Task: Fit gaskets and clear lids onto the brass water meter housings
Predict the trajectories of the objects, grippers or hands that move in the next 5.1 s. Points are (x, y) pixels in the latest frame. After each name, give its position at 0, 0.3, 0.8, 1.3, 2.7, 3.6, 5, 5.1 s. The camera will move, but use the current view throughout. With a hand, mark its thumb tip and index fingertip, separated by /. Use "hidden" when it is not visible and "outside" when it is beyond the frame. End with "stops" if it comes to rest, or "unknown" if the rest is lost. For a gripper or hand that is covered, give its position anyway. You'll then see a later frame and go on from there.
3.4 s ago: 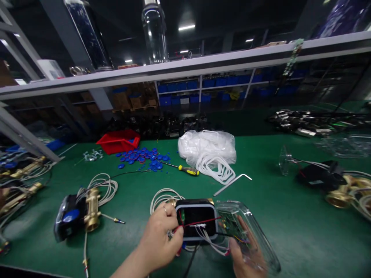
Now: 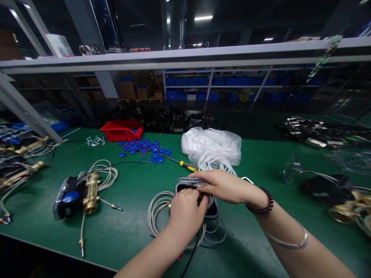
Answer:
clear lid with circuit board: (192, 182) (193, 184) (194, 185) (194, 185) (195, 187) (193, 188) (195, 198) (194, 199)
left hand: (201, 195)/(203, 199) (203, 198)/(212, 197) (179, 200)/(184, 198) (189, 202)/(194, 196) (201, 204)/(201, 207) (204, 206)/(197, 197) (181, 196)/(174, 184) (188, 200)/(174, 184)
right hand: (198, 188)/(186, 180) (199, 189)/(187, 181) (197, 190)/(187, 182) (198, 189)/(187, 182) (200, 194)/(189, 181) (204, 191)/(188, 184) (194, 218)/(191, 193) (193, 223)/(190, 197)

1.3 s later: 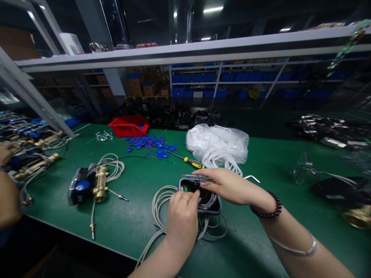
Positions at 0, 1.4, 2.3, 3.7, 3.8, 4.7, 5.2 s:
brass water meter with black housing and cables: (199, 198) (199, 199) (197, 198) (197, 196) (197, 197) (206, 232) (217, 240)
clear lid with circuit board: (198, 179) (198, 181) (196, 183) (197, 192) (197, 193) (207, 256) (218, 264)
left hand: (192, 196)/(198, 190) (204, 199)/(204, 201) (207, 200)/(200, 192) (185, 189)/(178, 178) (191, 194)/(178, 178) (216, 232)/(199, 222) (227, 240)/(213, 222)
right hand: (201, 184)/(191, 176) (203, 188)/(193, 176) (207, 186)/(192, 178) (197, 211)/(194, 187) (195, 216)/(193, 191) (207, 199)/(200, 208) (216, 194)/(210, 213)

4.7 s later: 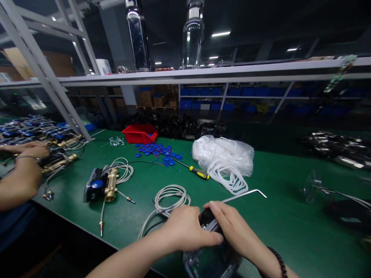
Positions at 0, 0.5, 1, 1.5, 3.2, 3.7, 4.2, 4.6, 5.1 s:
brass water meter with black housing and cables: (210, 239) (220, 250) (208, 255) (206, 251) (197, 199) (197, 199) (203, 222) stops
clear lid with circuit board: (210, 261) (221, 274) (211, 277) (209, 271) (190, 197) (190, 197) (192, 209) (189, 205) (189, 202)
blue round cap: hidden hidden hidden hidden hidden (183, 167) (211, 204) (204, 225) (204, 226)
silver hex key: (245, 194) (245, 194) (245, 194) (245, 194) (245, 194) (245, 194) (245, 194) (245, 194) (236, 196)
left hand: (220, 240)/(203, 230) (231, 250)/(217, 233) outside/(207, 264) outside/(206, 266) (162, 153)/(160, 150) (179, 164)/(181, 160) (198, 204)/(202, 195) (203, 232)/(206, 216) (203, 227)/(210, 219)
right hand: (211, 205)/(205, 216) (220, 203)/(214, 223) (201, 239)/(206, 245) (199, 236)/(205, 247) unknown

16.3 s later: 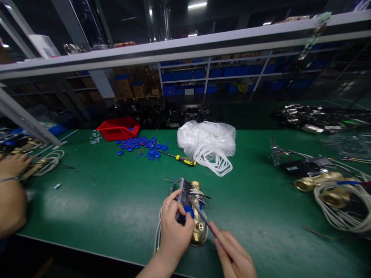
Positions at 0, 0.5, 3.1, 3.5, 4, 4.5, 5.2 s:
brass water meter with black housing and cables: (190, 208) (190, 207) (39, 221) stops
clear lid with circuit board: (178, 194) (178, 193) hidden hidden (9, 231) stops
blue round cap: (188, 212) (188, 210) hidden (42, 217) stops
silver hex key: (203, 217) (198, 216) hidden (222, 183) stops
brass water meter with black housing and wired clear lid: hidden hidden (230, 190) (184, 211) (182, 220) stops
white rubber gasket: hidden hidden hidden hidden (214, 161) (216, 157) (192, 172)
left hand: (182, 213)/(184, 217) (182, 213)/(184, 217) (209, 230)/(207, 209) (164, 200)/(168, 198) (166, 205)/(171, 198) (149, 196)/(152, 198) (170, 187)/(174, 182)
right hand: (214, 243)/(206, 225) (213, 241)/(205, 222) (244, 189)/(247, 176) (200, 243)/(203, 207) (214, 165)/(215, 164) (223, 153)/(224, 155) (215, 166)/(211, 167)

